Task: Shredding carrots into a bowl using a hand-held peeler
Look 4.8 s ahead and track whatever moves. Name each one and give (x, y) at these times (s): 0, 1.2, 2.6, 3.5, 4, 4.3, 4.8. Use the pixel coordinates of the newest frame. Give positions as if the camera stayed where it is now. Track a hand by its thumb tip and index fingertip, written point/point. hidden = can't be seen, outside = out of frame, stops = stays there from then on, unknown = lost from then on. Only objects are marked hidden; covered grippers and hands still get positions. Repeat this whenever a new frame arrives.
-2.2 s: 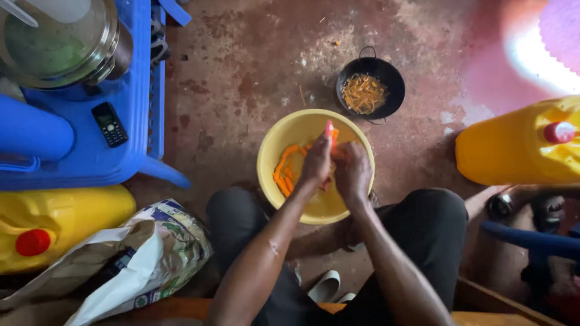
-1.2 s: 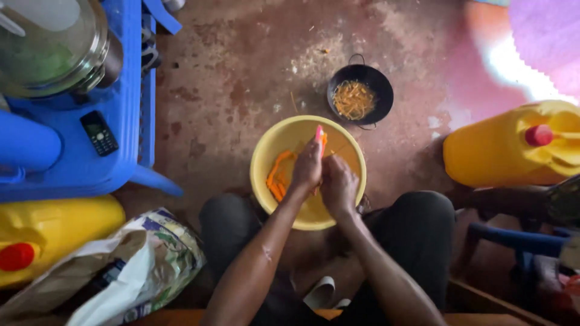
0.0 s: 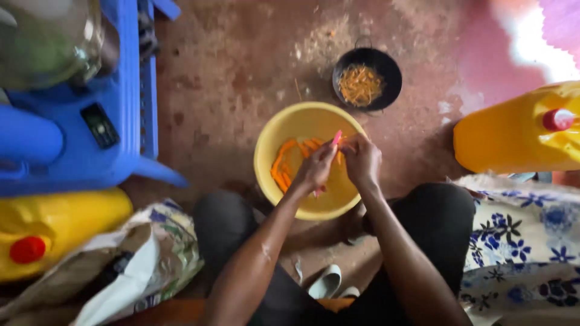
pink hand-held grater: (330, 158) (320, 147) (329, 152) (326, 150) stops
short peeled carrot: (342, 146) (328, 153) (340, 147) (337, 147) (334, 145) (330, 154) (333, 150)
left hand: (337, 145)/(338, 141) (317, 138)/(320, 129) (328, 142)/(333, 140) (326, 132)/(332, 129) (320, 125)/(325, 120) (321, 128)/(325, 123) (326, 137)/(329, 128)
right hand: (340, 146)/(344, 144) (329, 159)/(324, 153) (339, 150)/(342, 151) (331, 152)/(333, 140) (334, 150)/(336, 139) (330, 157)/(332, 151) (337, 150)/(336, 153)

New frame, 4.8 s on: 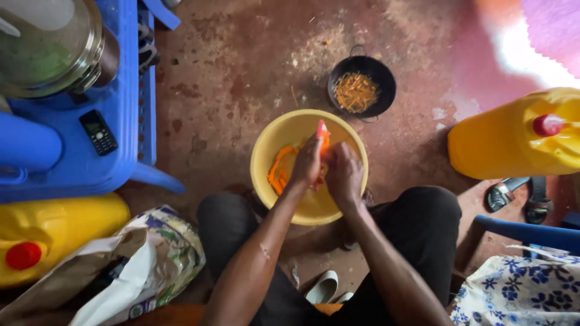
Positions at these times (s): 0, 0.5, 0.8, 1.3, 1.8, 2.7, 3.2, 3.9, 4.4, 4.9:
right hand: (332, 155)/(331, 158) (328, 160)/(329, 161) (324, 163)/(324, 166) (317, 166)/(322, 165) (325, 158)/(327, 161) (330, 155)/(330, 159) (326, 151)/(326, 151) (316, 161)/(321, 161) (322, 167)/(326, 167) (319, 167)/(323, 169)

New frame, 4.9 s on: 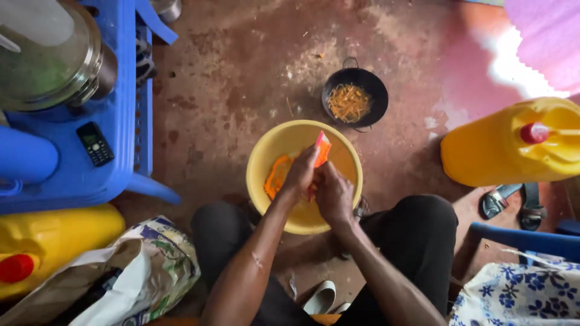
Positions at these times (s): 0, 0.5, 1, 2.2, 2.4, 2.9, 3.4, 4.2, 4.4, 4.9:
right hand: (315, 176)/(318, 178) (313, 180)/(315, 181) (324, 162)/(326, 163) (332, 164)/(334, 169) (328, 170)/(326, 176) (332, 161)/(333, 159) (326, 168)/(323, 173) (330, 160)/(326, 168) (326, 168)/(319, 176) (324, 174)/(319, 177)

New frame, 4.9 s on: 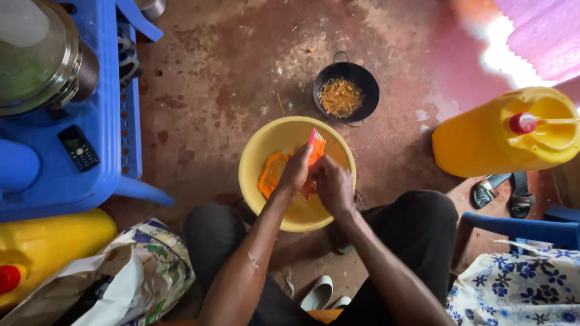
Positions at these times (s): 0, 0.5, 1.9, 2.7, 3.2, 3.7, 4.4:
pink hand-held grater: (313, 159) (312, 162) (300, 165) (282, 153) (287, 147) (285, 142) (286, 162)
left hand: (312, 144)/(316, 142) (324, 145)/(322, 144) (303, 148)/(305, 159) (275, 139)/(284, 149) (275, 132)/(293, 140) (275, 123)/(290, 133) (271, 144)/(294, 150)
right hand: (316, 171)/(311, 174) (308, 172)/(308, 175) (344, 136)/(338, 131) (303, 165)/(302, 161) (305, 192)/(304, 190) (321, 175)/(319, 176) (305, 184)/(297, 182)

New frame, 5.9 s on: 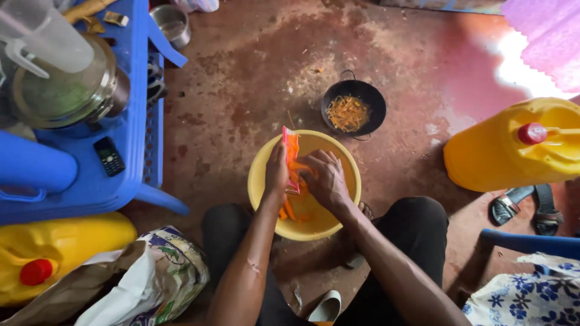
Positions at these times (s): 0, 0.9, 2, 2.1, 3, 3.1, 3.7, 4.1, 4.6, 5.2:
pink hand-held grater: (291, 160) (307, 163) (305, 164) (306, 162) (306, 159) (308, 156) (307, 164) (305, 158) (306, 165) (304, 162)
long peeled carrot: (303, 168) (316, 160) (319, 159) (320, 159) (318, 158) stops
left hand: (285, 142)/(285, 135) (305, 148)/(304, 141) (302, 149)/(308, 143) (303, 150)/(308, 144) (305, 148)/(310, 145) (308, 146)/(312, 141) (306, 151)/(308, 144) (303, 146)/(307, 140) (306, 150)/(308, 144) (302, 147)/(307, 143)
right hand: (299, 170)/(297, 161) (314, 164)/(316, 160) (309, 177)/(310, 176) (313, 162)/(316, 162) (309, 173)/(310, 174) (312, 154)/(320, 158) (315, 170)/(317, 169) (312, 161)/(316, 158) (312, 166)/(317, 162) (313, 176)/(311, 170)

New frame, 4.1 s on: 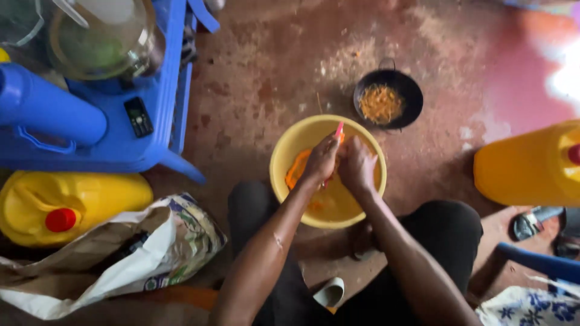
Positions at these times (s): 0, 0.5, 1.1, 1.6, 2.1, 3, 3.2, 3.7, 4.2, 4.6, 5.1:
left hand: (336, 137)/(340, 131) (339, 142)/(340, 136) (335, 138)/(339, 134) (338, 142)/(343, 138) (334, 136)/(337, 129) (335, 137)/(337, 133) (337, 139)/(340, 136) (341, 144)/(349, 143) (339, 139)/(345, 145) (335, 139)/(337, 137) (336, 139)/(337, 136)
right hand: (341, 153)/(347, 150) (341, 158)/(346, 155) (339, 168)/(337, 162) (337, 152)/(346, 151) (337, 153)/(339, 143) (343, 157)/(346, 153) (345, 157)/(350, 150) (348, 155)/(351, 148) (345, 153)/(346, 147) (330, 170)/(336, 167) (337, 170)/(341, 167)

